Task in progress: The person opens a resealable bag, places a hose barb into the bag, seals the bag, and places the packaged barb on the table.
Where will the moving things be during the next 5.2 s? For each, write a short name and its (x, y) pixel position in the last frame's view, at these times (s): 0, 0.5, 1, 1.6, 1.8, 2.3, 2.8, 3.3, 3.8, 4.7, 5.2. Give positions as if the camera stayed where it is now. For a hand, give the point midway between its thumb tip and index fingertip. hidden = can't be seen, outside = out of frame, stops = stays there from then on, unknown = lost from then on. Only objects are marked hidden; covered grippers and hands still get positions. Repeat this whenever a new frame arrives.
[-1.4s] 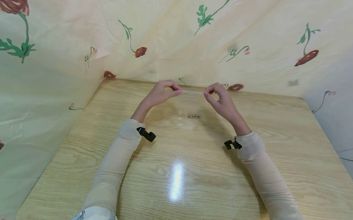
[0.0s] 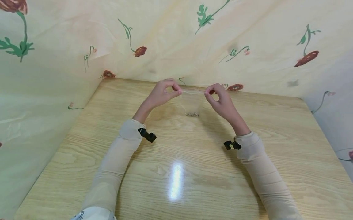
right hand: (212, 93) (211, 93) (205, 92) (193, 93) (193, 94) (193, 96) (193, 96) (192, 96) (192, 96) (194, 95) (195, 95)

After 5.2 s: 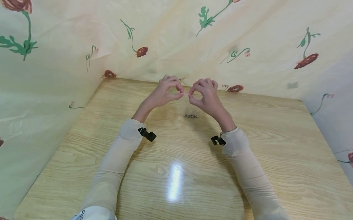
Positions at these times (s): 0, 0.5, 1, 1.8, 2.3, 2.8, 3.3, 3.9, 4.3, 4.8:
left hand: (189, 95) (188, 94) (188, 94) (187, 93) (187, 94) (186, 94) (184, 94) (181, 92) stops
right hand: (196, 96) (197, 95) (198, 95) (200, 95) (200, 96) (201, 97) (203, 96) (205, 96) (206, 95) unknown

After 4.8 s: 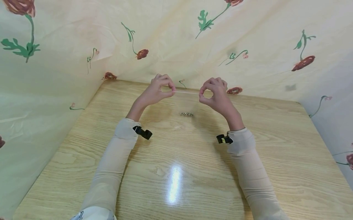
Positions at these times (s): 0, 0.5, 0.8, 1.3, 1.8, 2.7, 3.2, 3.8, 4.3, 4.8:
clear resealable bag with metal hose barbs: (187, 104) (186, 104) (187, 104) (189, 102) (190, 101) (187, 98) (189, 103) (185, 113) (187, 121) (185, 118)
left hand: (180, 92) (180, 92) (180, 92) (182, 91) (183, 88) (183, 84) (186, 87) (184, 98) (184, 105) (182, 102)

